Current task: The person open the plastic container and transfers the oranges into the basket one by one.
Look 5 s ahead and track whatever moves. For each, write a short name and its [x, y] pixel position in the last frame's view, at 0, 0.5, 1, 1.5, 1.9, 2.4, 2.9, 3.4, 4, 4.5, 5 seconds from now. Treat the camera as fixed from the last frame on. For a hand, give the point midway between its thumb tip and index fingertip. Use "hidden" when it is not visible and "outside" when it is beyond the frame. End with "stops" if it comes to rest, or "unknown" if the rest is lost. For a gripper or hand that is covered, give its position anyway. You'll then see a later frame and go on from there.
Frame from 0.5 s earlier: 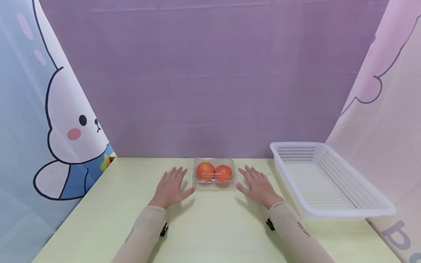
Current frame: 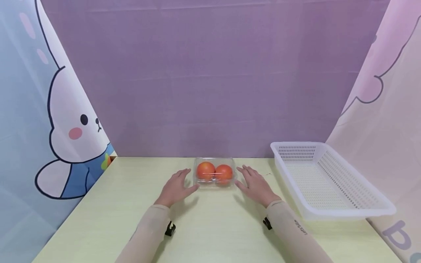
left hand: [193, 178] [193, 175] [192, 172] [194, 172] [195, 174] [195, 175] [196, 177] [197, 180] [198, 182] stops
right hand: [235, 175] [234, 174] [235, 172] [235, 172] [234, 173] [234, 174] [235, 176] [237, 178] [238, 182] stops

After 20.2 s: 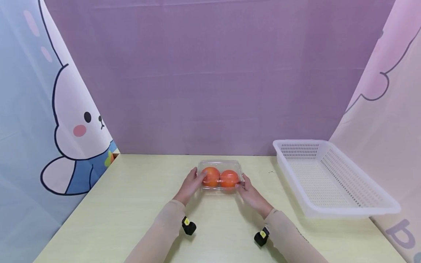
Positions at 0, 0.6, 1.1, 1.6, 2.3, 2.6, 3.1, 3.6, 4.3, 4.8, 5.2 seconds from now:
left hand: [199, 169] [201, 165] [201, 159] [200, 156] [199, 151] [199, 150] [200, 149] [200, 148] [199, 146] [199, 148] [199, 150]

